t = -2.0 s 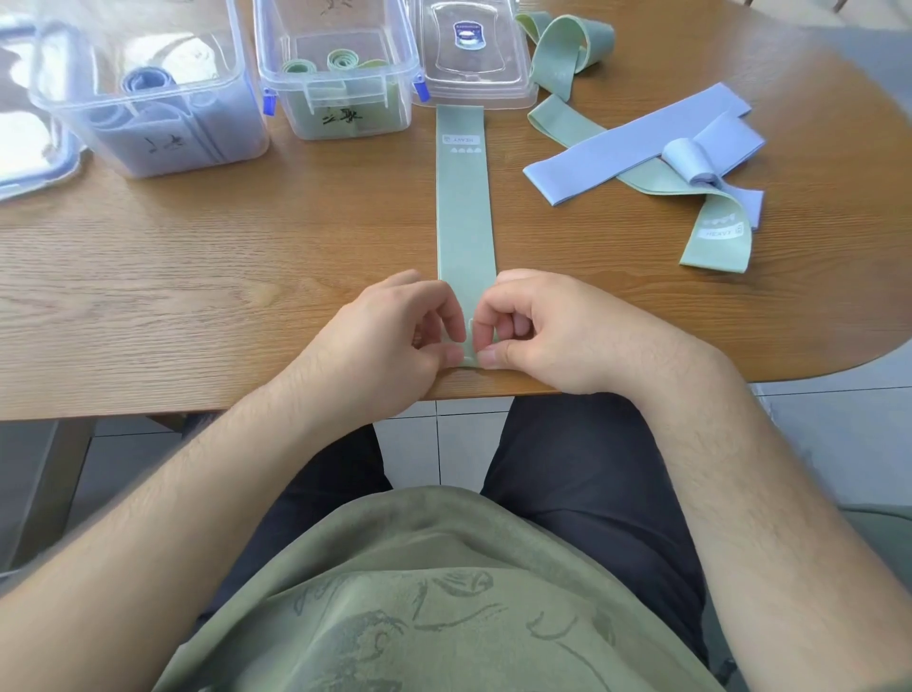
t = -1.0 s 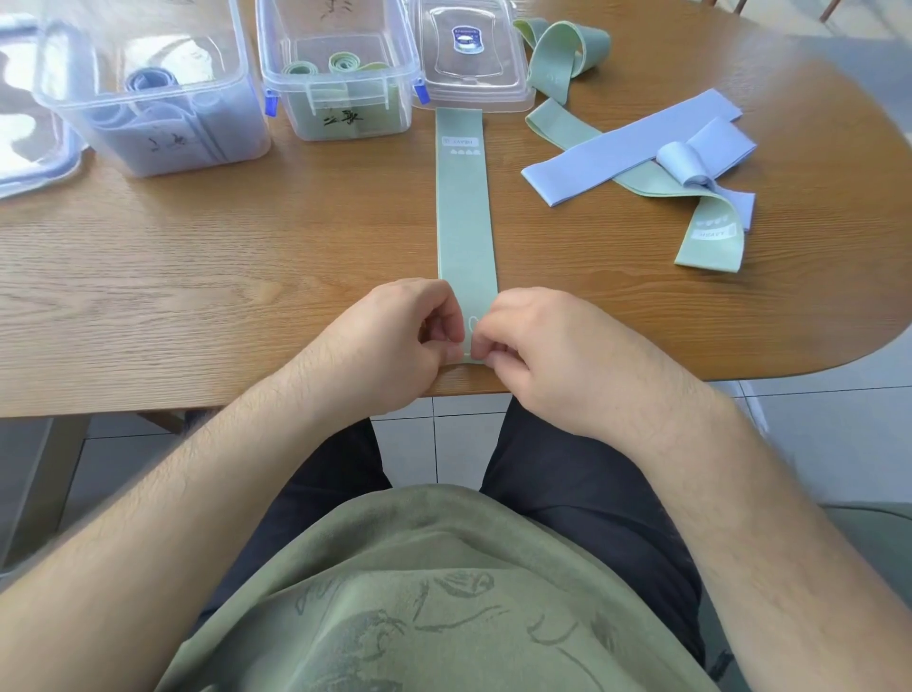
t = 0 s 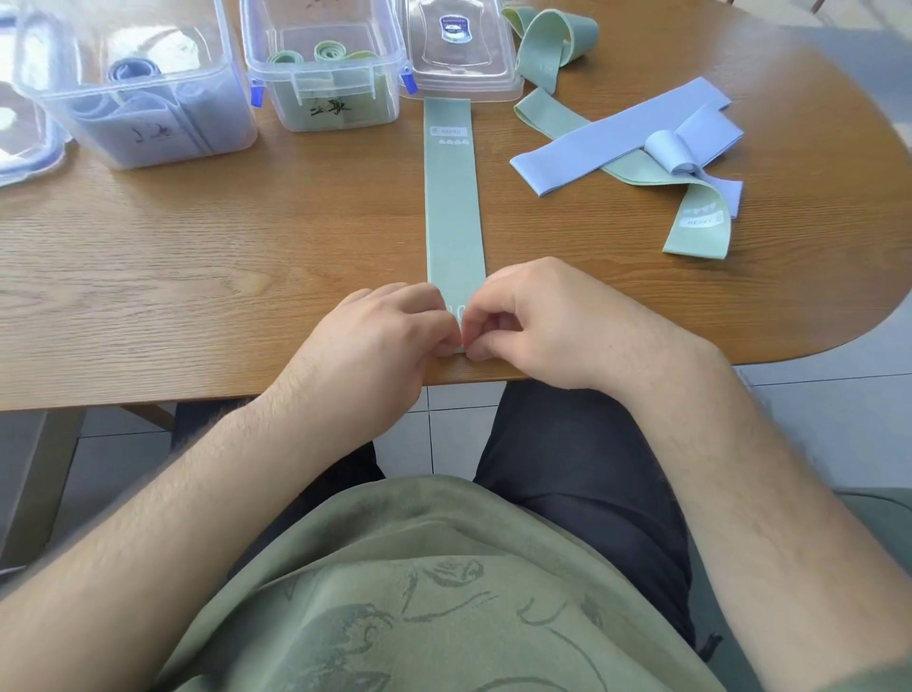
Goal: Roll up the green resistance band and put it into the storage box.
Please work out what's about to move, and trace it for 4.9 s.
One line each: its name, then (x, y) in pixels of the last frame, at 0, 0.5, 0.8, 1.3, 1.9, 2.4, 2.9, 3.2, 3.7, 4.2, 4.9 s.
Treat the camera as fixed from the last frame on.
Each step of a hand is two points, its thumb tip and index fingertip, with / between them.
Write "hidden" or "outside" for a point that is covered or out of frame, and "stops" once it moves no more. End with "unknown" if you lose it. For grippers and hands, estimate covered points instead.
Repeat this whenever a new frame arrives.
left hand: (420, 343)/(445, 349) (449, 346)/(451, 351) (448, 346)/(450, 348) (465, 357)/(445, 344) (453, 326)/(442, 330) (455, 320)/(436, 321) (452, 337)/(442, 331) (448, 324)/(441, 327) (447, 324)/(440, 327) (444, 334)/(449, 325) (442, 312)/(438, 318)
right hand: (472, 345)/(465, 351) (470, 342)/(466, 349) (472, 343)/(465, 348) (472, 328)/(465, 344) (474, 328)/(467, 336) (475, 329)/(470, 340) (472, 322)/(467, 330) (475, 319)/(467, 328) (476, 320)/(460, 320) (481, 328)/(462, 320) (482, 306)/(467, 307)

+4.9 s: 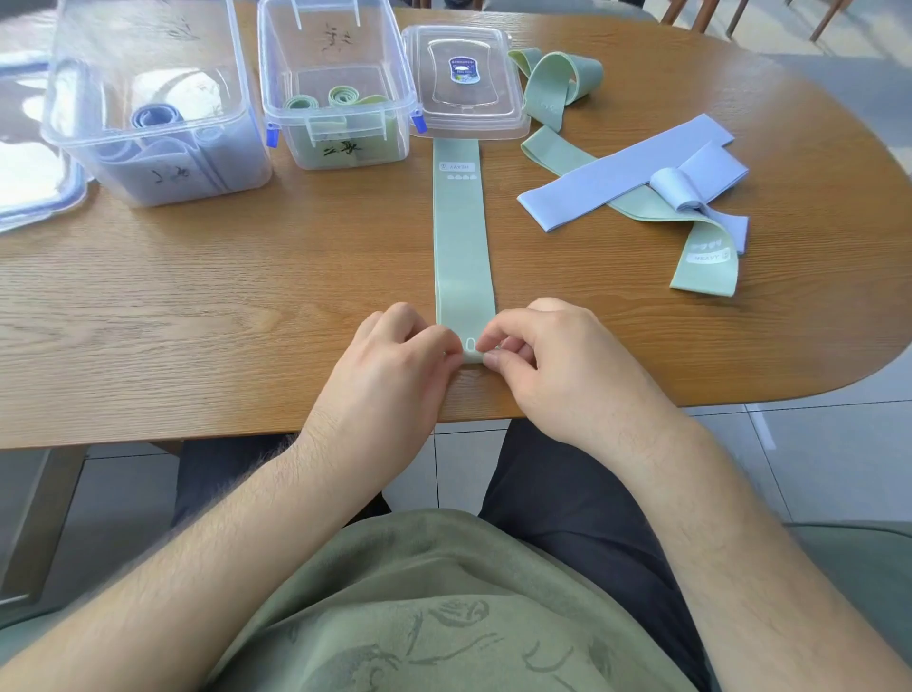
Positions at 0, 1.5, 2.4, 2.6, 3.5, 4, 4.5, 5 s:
left hand: (450, 350)/(445, 354) (447, 361)/(456, 346) (444, 349)/(452, 346) (440, 335)/(446, 328) (438, 327)/(439, 300) (438, 321)/(440, 310) (438, 332)/(440, 321) (436, 331)/(435, 319)
right hand: (490, 344)/(474, 344) (488, 349)/(483, 348) (487, 340)/(479, 341) (487, 325)/(476, 328) (491, 312)/(479, 303) (491, 306)/(481, 309) (489, 314)/(483, 309) (480, 332)/(478, 315)

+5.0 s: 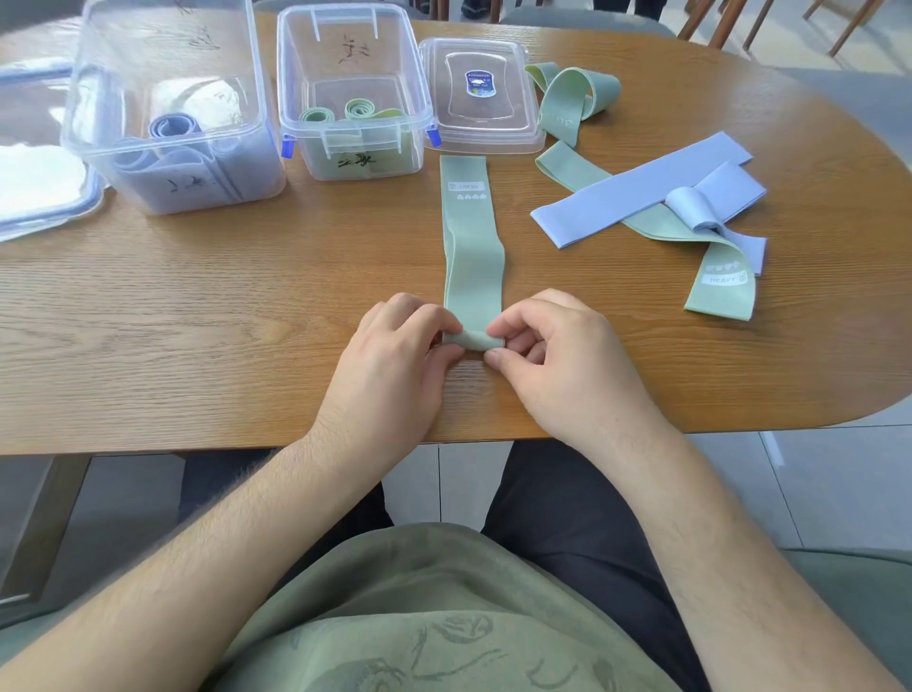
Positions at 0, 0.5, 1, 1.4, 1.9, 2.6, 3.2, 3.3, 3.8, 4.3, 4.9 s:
green resistance band: (473, 263) (477, 261) (471, 261) (469, 266) (469, 265) (468, 253) (467, 248) (466, 247) (467, 244) (467, 236) (470, 251)
left hand: (445, 347)/(444, 335) (449, 329)/(450, 317) (454, 338)/(447, 327) (456, 341)/(447, 332) (465, 341)/(452, 323) (459, 315)/(452, 300) (450, 297)/(446, 288) (451, 302)/(445, 289) (452, 299)/(449, 269) (457, 285)/(447, 256) (451, 296)/(446, 277)
right hand: (490, 350)/(488, 332) (494, 329)/(487, 319) (495, 346)/(493, 328) (496, 343)/(492, 331) (490, 337)/(491, 320) (495, 303)/(488, 301) (487, 304)/(488, 287) (487, 303)/(487, 287) (490, 281)/(487, 272) (489, 280)/(493, 255) (487, 290)/(490, 282)

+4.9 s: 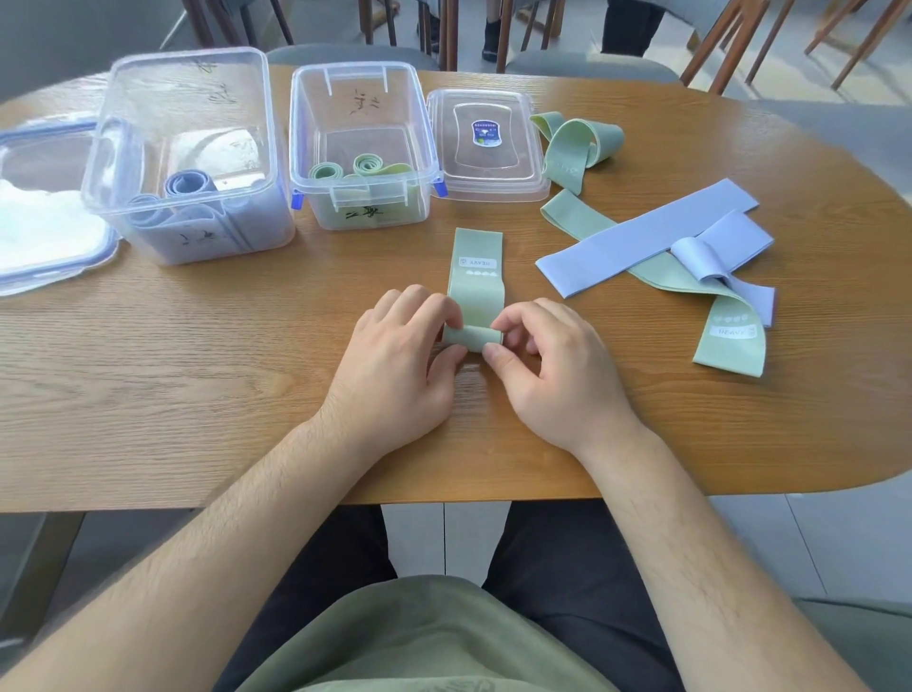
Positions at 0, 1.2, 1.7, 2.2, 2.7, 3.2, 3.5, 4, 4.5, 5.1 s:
green resistance band: (475, 304) (473, 280) (475, 274) (475, 263) (475, 248) (477, 234) (477, 227) (479, 247) (443, 260) (425, 269)
left hand: (455, 349)/(450, 330) (467, 309)/(456, 284) (456, 312)/(455, 274) (459, 291)/(460, 262) (462, 263)/(459, 248) (454, 255)/(460, 226) (462, 253)/(463, 214) (477, 266)/(472, 232) (451, 256)/(447, 280) (437, 266)/(441, 290)
right hand: (491, 343)/(495, 334) (492, 299)/(492, 275) (493, 302)/(491, 277) (495, 282)/(496, 263) (499, 265)/(496, 245) (495, 253)/(491, 223) (492, 240)/(484, 211) (492, 239)/(489, 247) (442, 309)/(437, 220) (416, 298)/(426, 238)

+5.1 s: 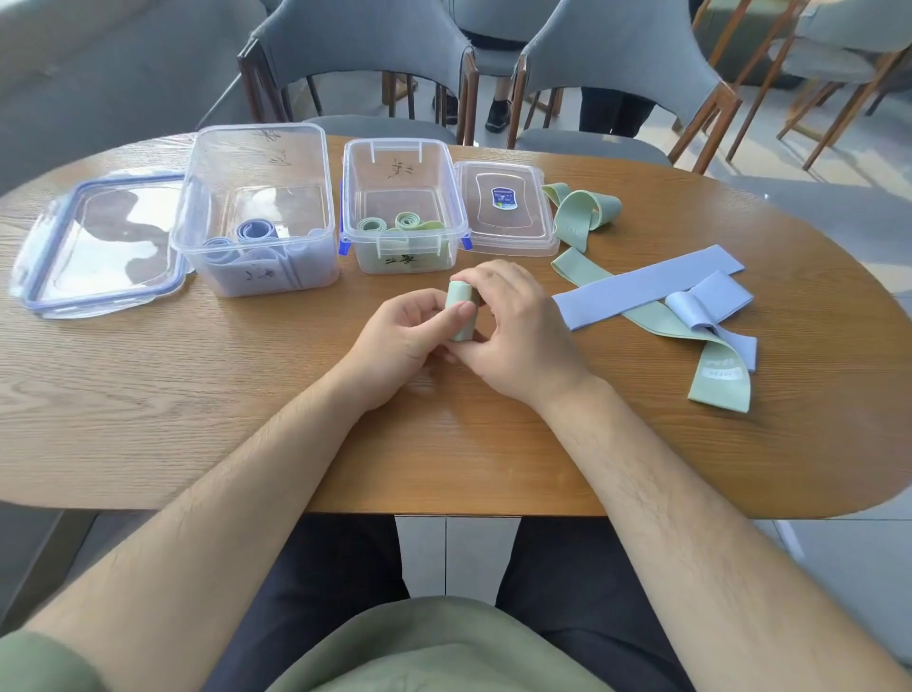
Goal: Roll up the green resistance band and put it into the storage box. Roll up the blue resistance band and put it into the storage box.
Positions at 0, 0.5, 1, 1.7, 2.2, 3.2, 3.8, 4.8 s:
green resistance band: (460, 308) (446, 247) (423, 159) (434, 215) (436, 224) hidden (441, 227) (441, 227)
blue resistance band: (710, 305) (710, 305) (710, 305) (710, 305) (710, 305) (710, 305) (693, 310) (501, 262)
left hand: (469, 307)/(470, 327) (453, 264)/(447, 275) (423, 182)/(413, 158) (423, 214)/(418, 211) (425, 207)/(421, 217) (520, 181)/(512, 196) (652, 326)/(653, 324) (504, 279)/(500, 245)
right hand: (449, 333)/(459, 283) (445, 250)/(444, 224) (418, 163)/(420, 148) (419, 215)/(430, 216) (437, 208)/(439, 228) (533, 207)/(540, 226) (690, 330)/(688, 310) (492, 258)/(499, 234)

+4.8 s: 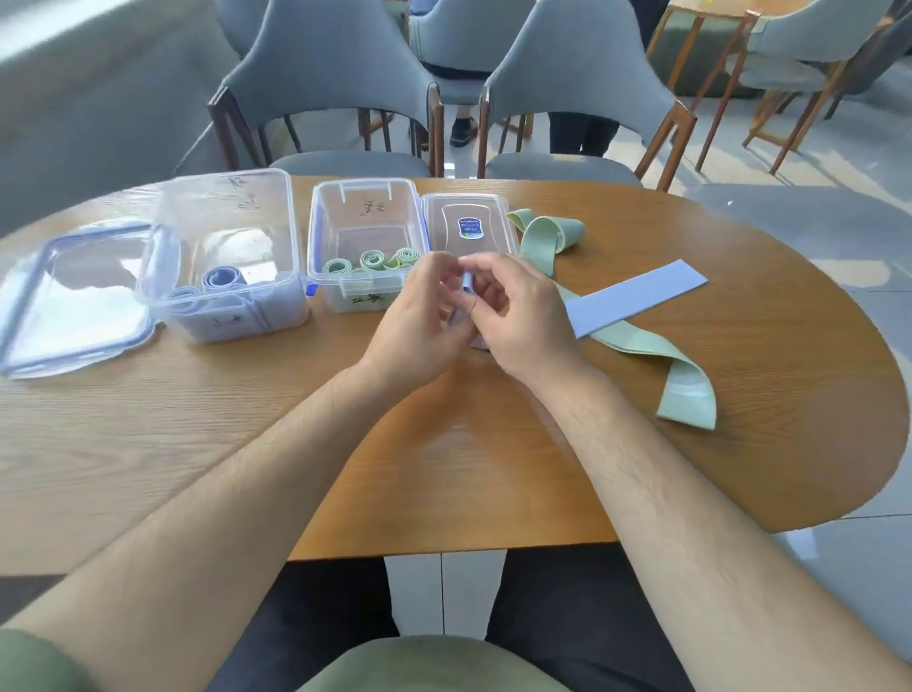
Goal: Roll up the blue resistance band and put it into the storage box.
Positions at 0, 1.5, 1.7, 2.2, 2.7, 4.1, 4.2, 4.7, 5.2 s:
blue resistance band: (467, 293) (451, 346) (468, 342) (468, 374) (470, 377) (459, 415) (460, 407) (462, 405) (470, 390)
left hand: (470, 310)/(464, 278) (451, 289)/(470, 355) (474, 318)/(474, 332) (488, 344)/(477, 323) (470, 376)/(470, 367) (468, 362)/(469, 341) (467, 356)/(467, 335) (444, 374)/(446, 363) (447, 365)/(448, 349)
right hand: (455, 291)/(461, 268) (506, 276)/(506, 301) (504, 268)/(491, 282) (492, 287)/(487, 313) (472, 297)/(477, 308) (483, 364)/(477, 352) (481, 356)/(475, 341) (478, 364)/(467, 342) (491, 362)/(486, 336)

